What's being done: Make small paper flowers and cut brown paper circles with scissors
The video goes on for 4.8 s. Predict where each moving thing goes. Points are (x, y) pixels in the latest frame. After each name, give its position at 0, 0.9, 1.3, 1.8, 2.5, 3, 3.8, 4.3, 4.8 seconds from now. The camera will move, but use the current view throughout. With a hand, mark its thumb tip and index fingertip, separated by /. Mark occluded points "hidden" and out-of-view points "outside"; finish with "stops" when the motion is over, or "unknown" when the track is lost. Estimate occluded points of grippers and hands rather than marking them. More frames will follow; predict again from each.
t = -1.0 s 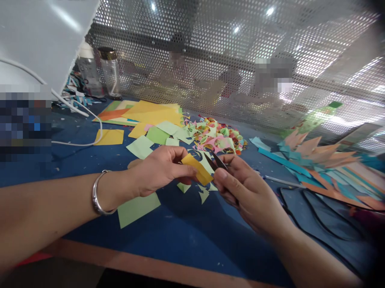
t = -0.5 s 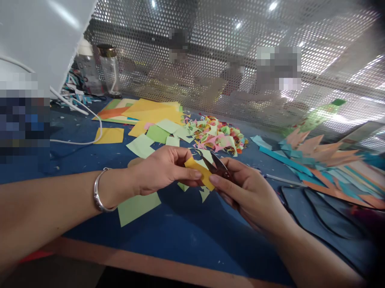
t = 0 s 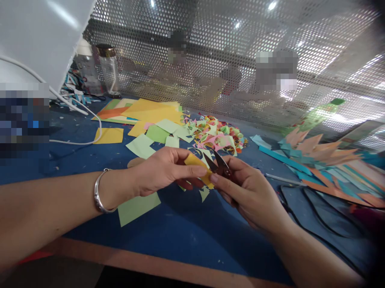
small dark-handled scissors: (224, 170) (212, 171) (212, 173) (212, 172) (211, 174) stops
yellow paper rectangle: (200, 170) (190, 156) (192, 158) (192, 158) (193, 160) (192, 163) (195, 164) (197, 168) (197, 170)
left hand: (213, 172)/(206, 173) (199, 162)/(192, 160) (200, 164)/(194, 160) (200, 165)/(195, 162) (202, 169)/(197, 167) (204, 171)/(198, 169) (203, 170)/(200, 169) (212, 175)/(199, 175) (216, 178)/(202, 177)
right hand: (205, 176)/(210, 173) (209, 173)/(209, 170) (207, 175)/(209, 174) (206, 174)/(209, 176) (207, 175)/(210, 178) (207, 176)/(211, 180) (207, 176)/(211, 180) (207, 176)/(211, 181) (205, 177)/(212, 184)

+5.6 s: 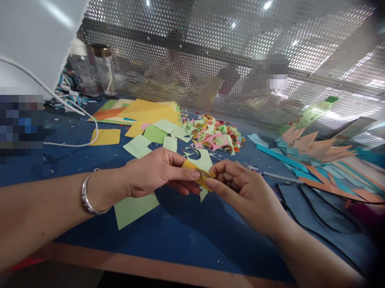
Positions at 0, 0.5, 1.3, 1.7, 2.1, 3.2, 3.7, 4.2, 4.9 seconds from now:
small dark-handled scissors: (209, 175) (207, 176) (211, 180) (210, 180) (210, 180) (214, 182) stops
yellow paper rectangle: (199, 174) (200, 179) (201, 184) (201, 184) (201, 184) (202, 187) (204, 188) (204, 191) (200, 196)
left hand: (212, 177)/(206, 182) (215, 180)/(207, 184) (213, 183)/(204, 187) (213, 183)/(203, 188) (214, 183)/(204, 187) (208, 181)/(200, 185) (210, 181)/(202, 185) (211, 184)/(201, 190) (210, 189)/(196, 191)

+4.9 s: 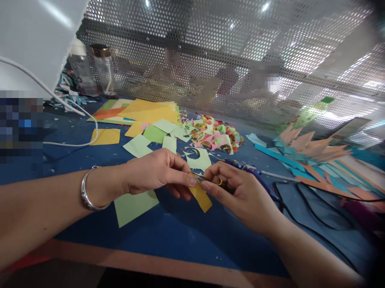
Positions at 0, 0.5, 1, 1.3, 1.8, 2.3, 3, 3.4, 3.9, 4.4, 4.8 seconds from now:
yellow paper rectangle: (199, 194) (176, 200) (173, 212) stops
thin yellow paper strip: (220, 182) (193, 171) (192, 180) (194, 180) (185, 175) (186, 170) (197, 175) stops
left hand: (208, 186)/(195, 189) (189, 191)/(180, 192) (190, 170)/(180, 179) (194, 188)/(191, 165) (193, 171)/(188, 152) (191, 159)/(182, 143) (205, 176)/(189, 150) (201, 174)/(190, 152) (202, 176)/(192, 145) (204, 187)/(197, 137) (199, 186)/(200, 135)
right hand: (200, 183)/(205, 186) (200, 182)/(206, 185) (198, 182)/(203, 184) (197, 181)/(202, 184) (199, 176)/(205, 177) (203, 184)/(213, 185) (200, 184)/(195, 187) (197, 180)/(199, 183) (194, 182)/(196, 182) (197, 181)/(199, 176) (195, 179)/(198, 173)

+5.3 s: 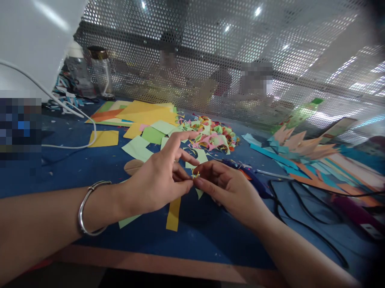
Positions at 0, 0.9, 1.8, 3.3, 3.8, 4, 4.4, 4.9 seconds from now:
thin yellow paper strip: (196, 174) (197, 177) (198, 178) (192, 169) (189, 157) (189, 158) (189, 160) (189, 168)
thin blue rolling stick: hidden hidden hidden hidden hidden hidden (226, 170) (194, 169)
left hand: (195, 182)/(197, 138) (195, 183)/(198, 142) (194, 185)/(199, 148) (194, 175)/(190, 154) (189, 165)/(186, 152) (190, 166)/(189, 158) (192, 169)/(190, 162) (193, 175)/(193, 168)
right hand: (192, 178)/(194, 176) (196, 177)/(197, 182) (196, 177)/(199, 187) (215, 167)/(215, 172) (229, 178)/(232, 184) (230, 180)/(234, 186) (234, 178)/(239, 184) (212, 187)/(217, 195)

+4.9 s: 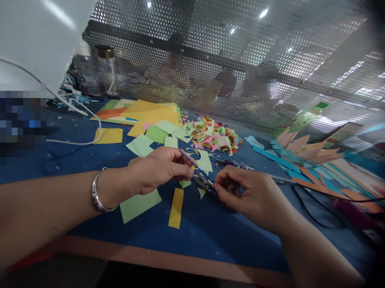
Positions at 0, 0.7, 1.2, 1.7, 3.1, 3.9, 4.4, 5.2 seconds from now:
thin yellow paper strip: (192, 167) (186, 184) (192, 185) (191, 186) (192, 187) hidden hidden hidden
thin blue rolling stick: (197, 168) (206, 183) (207, 185) (204, 185) (204, 186) (203, 187) (202, 186) (203, 181)
left hand: (196, 174)/(196, 167) (208, 178)/(188, 181) (202, 178)/(200, 179) (200, 183)/(200, 180) (198, 182)/(197, 177) (194, 190)/(194, 178) (196, 186)/(201, 164) (193, 176)/(192, 169)
right hand: (215, 187)/(219, 194) (212, 193)/(216, 199) (215, 193)/(216, 199) (211, 191)/(214, 201) (209, 193)/(215, 202) (207, 194)/(211, 202) (208, 192)/(210, 202) (214, 189)/(216, 199)

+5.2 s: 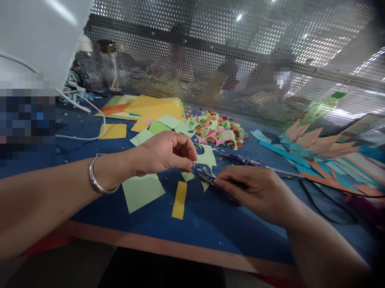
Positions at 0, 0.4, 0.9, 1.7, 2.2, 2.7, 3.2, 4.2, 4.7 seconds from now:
thin yellow paper strip: hidden hidden (192, 158) (188, 155) (186, 153) (186, 161) (186, 167) hidden hidden
thin blue rolling stick: (206, 174) (206, 174) (211, 175) (208, 164) (217, 166) hidden hidden hidden hidden
left hand: (196, 169)/(194, 162) (196, 167)/(194, 160) (194, 159)/(195, 152) (191, 156)/(189, 155) (192, 142)/(195, 149) (189, 154)/(200, 150) (192, 155)/(203, 152) (193, 149)/(200, 146) (203, 163)/(191, 152)
right hand: (217, 181)/(219, 192) (217, 179)/(220, 193) (221, 175)/(222, 187) (225, 174)/(225, 184) (227, 174)/(233, 182) (215, 171)/(211, 173) (197, 168)/(195, 173) (197, 164)/(194, 166) (202, 159)/(199, 162)

